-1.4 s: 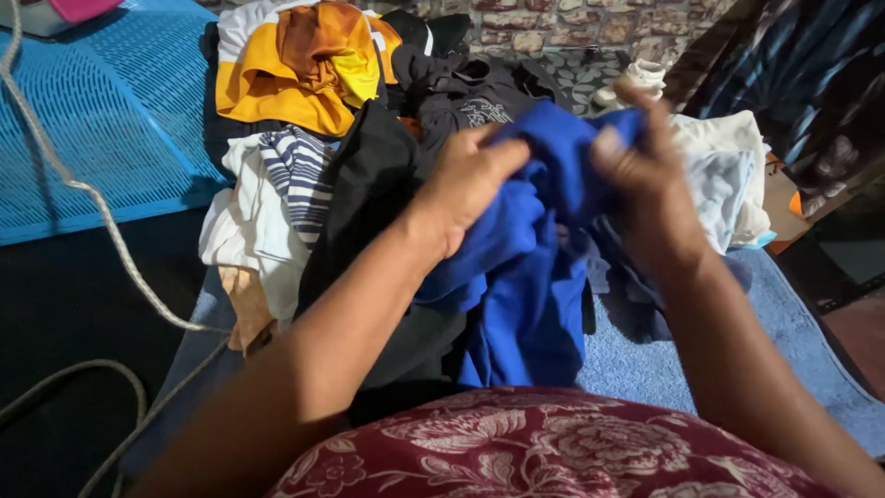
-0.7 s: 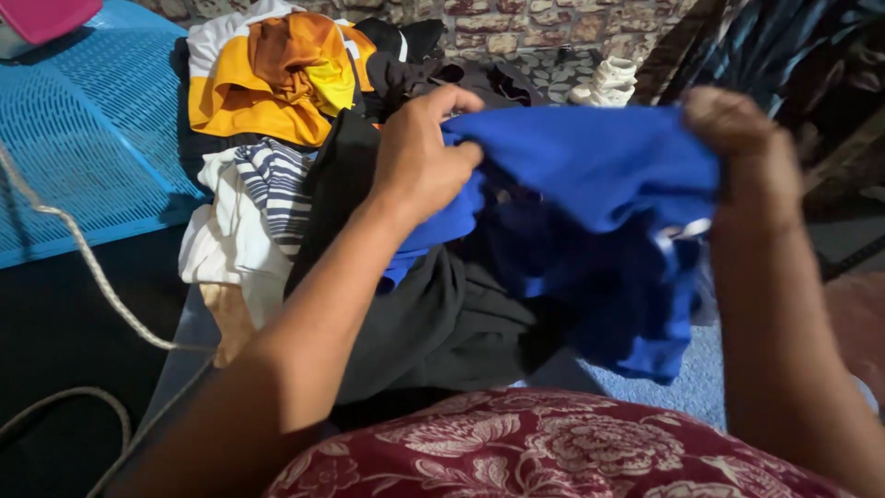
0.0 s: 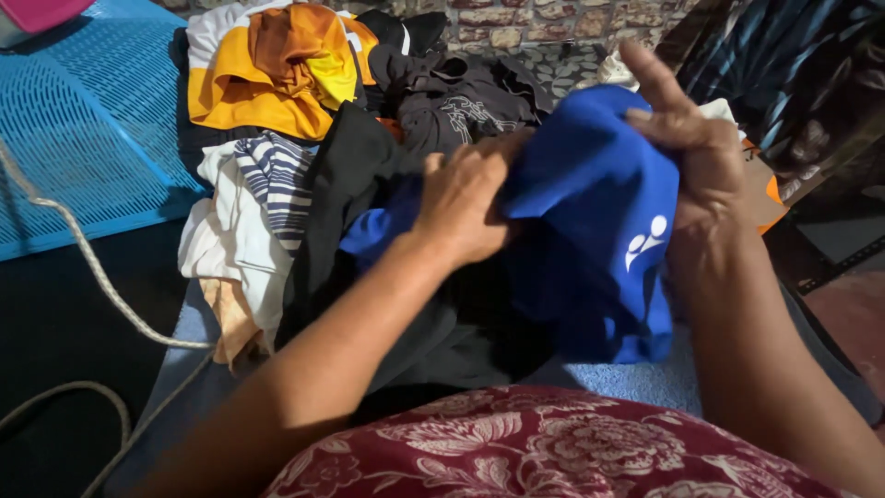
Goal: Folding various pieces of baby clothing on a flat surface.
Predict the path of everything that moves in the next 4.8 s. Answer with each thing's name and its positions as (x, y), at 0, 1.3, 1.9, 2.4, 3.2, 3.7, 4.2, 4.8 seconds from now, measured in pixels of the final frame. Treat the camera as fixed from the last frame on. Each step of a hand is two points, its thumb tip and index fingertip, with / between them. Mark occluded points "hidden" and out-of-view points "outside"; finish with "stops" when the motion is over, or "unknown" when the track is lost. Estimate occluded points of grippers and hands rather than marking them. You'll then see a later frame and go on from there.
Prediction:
royal blue shirt: (588, 221) (586, 169) (495, 180) (513, 246) (526, 250) (521, 245) (465, 259) (457, 246)
left hand: (525, 205)/(530, 133) (607, 200)/(549, 78) (470, 101)/(508, 72) (491, 242)/(471, 191) (535, 245)/(533, 203) (511, 202)/(510, 191) (459, 190)/(452, 181) (409, 191)/(412, 180)
right hand: (653, 130)/(628, 49) (632, 5)/outside (689, 44)/(702, 53) (605, 183)/(604, 188) (604, 188)/(598, 198) (576, 172)/(588, 176) (452, 257)/(469, 205) (500, 213)/(513, 194)

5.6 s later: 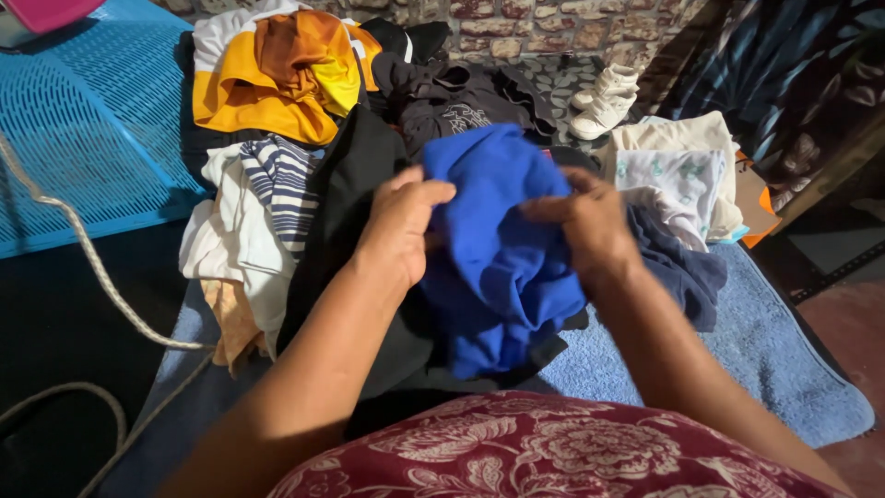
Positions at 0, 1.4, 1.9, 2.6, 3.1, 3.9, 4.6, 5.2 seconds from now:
royal blue shirt: (501, 246) (505, 206) (476, 231) (487, 174) (475, 182) (461, 144) (450, 67) (428, 103)
left hand: (451, 188)/(453, 168) (470, 160)/(484, 151) (449, 156)/(452, 151) (473, 115)/(422, 57) (441, 114)/(414, 94) (413, 160)/(385, 143) (438, 222)/(433, 186) (438, 225)/(436, 195)
right hand: (526, 210)/(529, 182) (532, 159)/(531, 117) (504, 178)/(492, 143) (530, 108)/(522, 69) (495, 130)/(488, 117) (480, 98)/(458, 105) (485, 43)/(476, 28) (442, 108)/(451, 91)

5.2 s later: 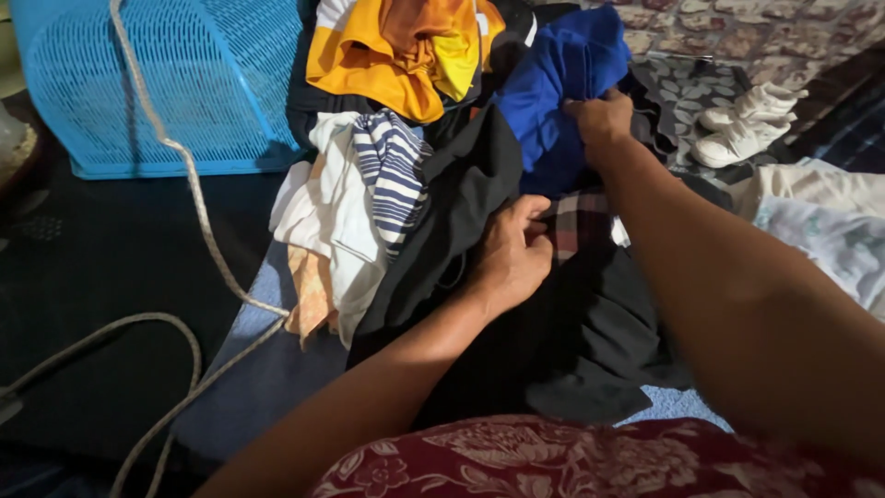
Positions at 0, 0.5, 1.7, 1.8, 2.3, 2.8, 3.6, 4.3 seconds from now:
royal blue shirt: (553, 94) (585, 95) stops
large black garment: (519, 325) (519, 325) (519, 325) (519, 325) (599, 280) (662, 264) (683, 271) (721, 293)
red and navy plaid shirt: (581, 221) (581, 221) (709, 236) (673, 233) (676, 224) hidden hidden hidden
left hand: (543, 237)/(547, 202) (550, 231)/(555, 205) (643, 243)/(639, 202) (615, 204)/(607, 162) (573, 81)/(563, 68) outside (550, 104)/(512, 18) (659, 211)/(657, 194)
right hand: (564, 102)/(577, 84) (572, 212)/(578, 195) (676, 255)/(706, 234) (675, 259)/(709, 237) (644, 254)/(689, 208) (667, 273)/(672, 230) (815, 225)/(784, 223) (843, 246)/(801, 230)

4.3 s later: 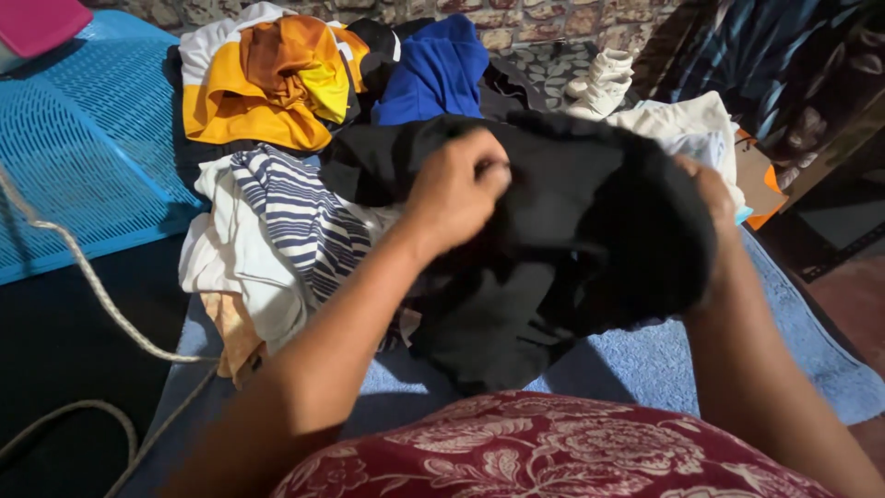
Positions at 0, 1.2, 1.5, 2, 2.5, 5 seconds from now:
large black garment: (539, 235) (482, 207) (481, 180) (525, 211) (536, 183) (432, 173)
left hand: (505, 183)/(502, 169) (342, 28)/(372, 15) (324, 8)/(350, 4) (417, 126)/(389, 95) (405, 96)/(393, 86) (338, 25)/(326, 8)
right hand: (657, 173)/(626, 170) (591, 164)/(608, 101) (654, 134)/(641, 131) (660, 25)/(660, 32) outside unknown

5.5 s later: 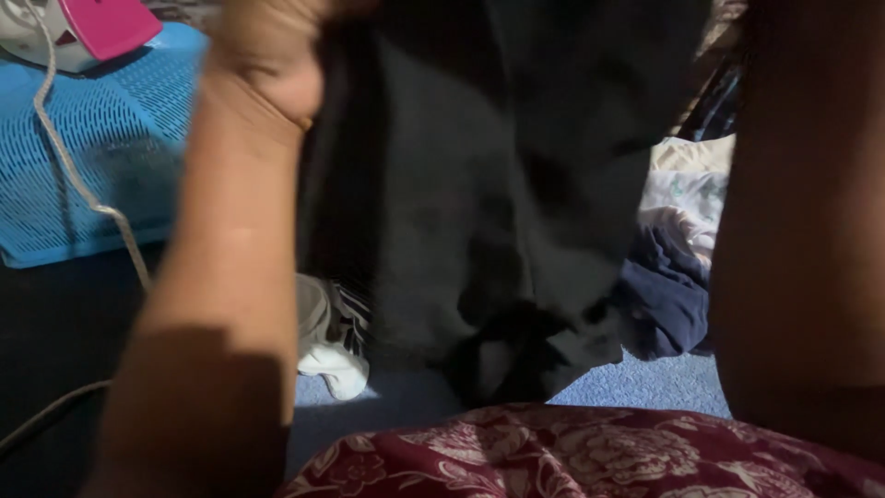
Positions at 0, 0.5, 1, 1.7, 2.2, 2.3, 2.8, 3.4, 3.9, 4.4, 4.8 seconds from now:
large black garment: (498, 194) (522, 218) (528, 260) (533, 241) (513, 207) (503, 202) (502, 186) (492, 194) (472, 170) (463, 168) (451, 140)
left hand: (398, 39)/outside (465, 99)/(477, 82) (475, 130)/(481, 110) (543, 200)/(530, 60) (465, 55)/(437, 1) (445, 46)/(414, 4) (415, 111)/(365, 72) (501, 237)/(485, 207) (459, 159)/(456, 159) (452, 117)/(445, 98) (370, 90)/(370, 85)

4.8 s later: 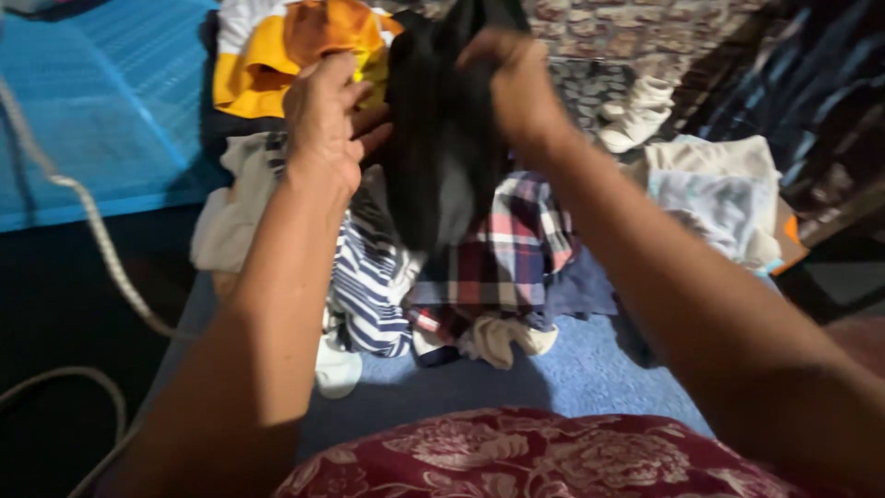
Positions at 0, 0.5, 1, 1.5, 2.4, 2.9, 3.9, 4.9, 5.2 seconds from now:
large black garment: (445, 125) (447, 66) stops
red and navy plaid shirt: (498, 256) (498, 256) (526, 261) (520, 248) (514, 211) (509, 217) (501, 269) (501, 241) (519, 257)
left hand: (359, 63)/(359, 56) (427, 130)/(407, 87) (513, 237)/(502, 204) (528, 195)/(518, 172) (517, 172)/(513, 142) (490, 160)/(498, 136) (435, 215)/(431, 204) (529, 326)/(549, 227) (454, 273)/(475, 230)
right hand: (491, 75)/(465, 63) (473, 118)/(495, 53) (530, 221)/(534, 181) (554, 194)/(556, 148) (579, 158)/(559, 113) (520, 224)/(519, 144) (656, 197)/(613, 206) (641, 222)/(666, 198) (642, 236)/(649, 216)

